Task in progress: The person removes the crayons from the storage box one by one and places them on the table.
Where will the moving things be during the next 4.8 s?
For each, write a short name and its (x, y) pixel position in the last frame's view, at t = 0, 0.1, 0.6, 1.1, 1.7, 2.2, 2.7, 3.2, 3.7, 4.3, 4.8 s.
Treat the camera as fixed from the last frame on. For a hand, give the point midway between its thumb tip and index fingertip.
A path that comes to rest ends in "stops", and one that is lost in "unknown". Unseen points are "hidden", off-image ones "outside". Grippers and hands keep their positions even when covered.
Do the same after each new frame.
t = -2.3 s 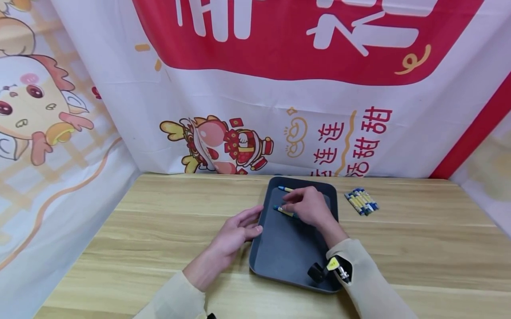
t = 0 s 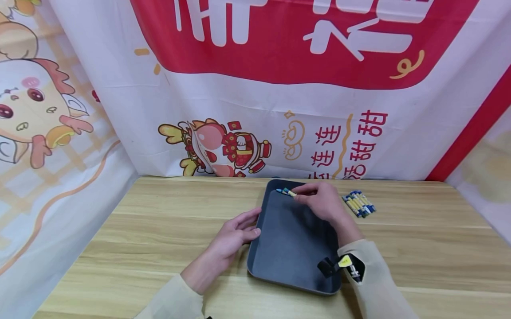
green crayon with yellow wrapper: (292, 194) (296, 191) (314, 185) (332, 180) (356, 179) (363, 182) (366, 188) (368, 196) stops
right hand: (290, 193) (294, 191) (310, 183) (328, 179) (352, 177) (361, 181) (365, 188) (366, 194) stops

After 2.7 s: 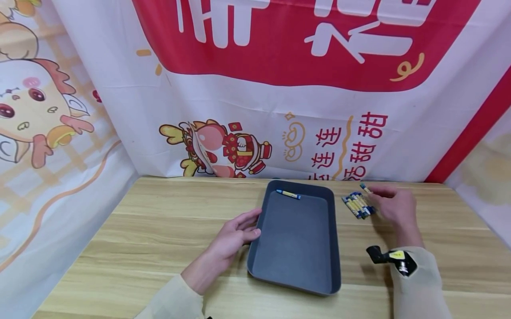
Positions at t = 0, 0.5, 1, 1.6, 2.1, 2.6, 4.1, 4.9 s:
green crayon with yellow wrapper: (366, 190) (368, 197) (368, 198) (368, 199) (368, 200) stops
right hand: (365, 189) (366, 195) (365, 196) (364, 196) (363, 197) (361, 189) (319, 179) (299, 183)

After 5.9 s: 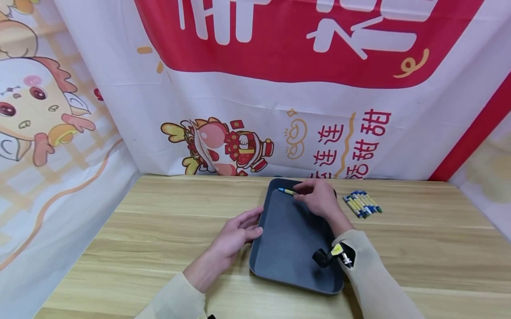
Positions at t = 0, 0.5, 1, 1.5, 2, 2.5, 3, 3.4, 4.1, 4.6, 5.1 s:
blue crayon with yellow wrapper: (291, 192) (289, 194) (287, 196) (288, 197) (290, 187) (293, 185) (304, 183) (323, 177) (361, 179) (372, 187) (375, 196)
right hand: (291, 191) (288, 195) (285, 197) (287, 196) (290, 188) (294, 186) (305, 184) (323, 179) (359, 179) (372, 188) (374, 196)

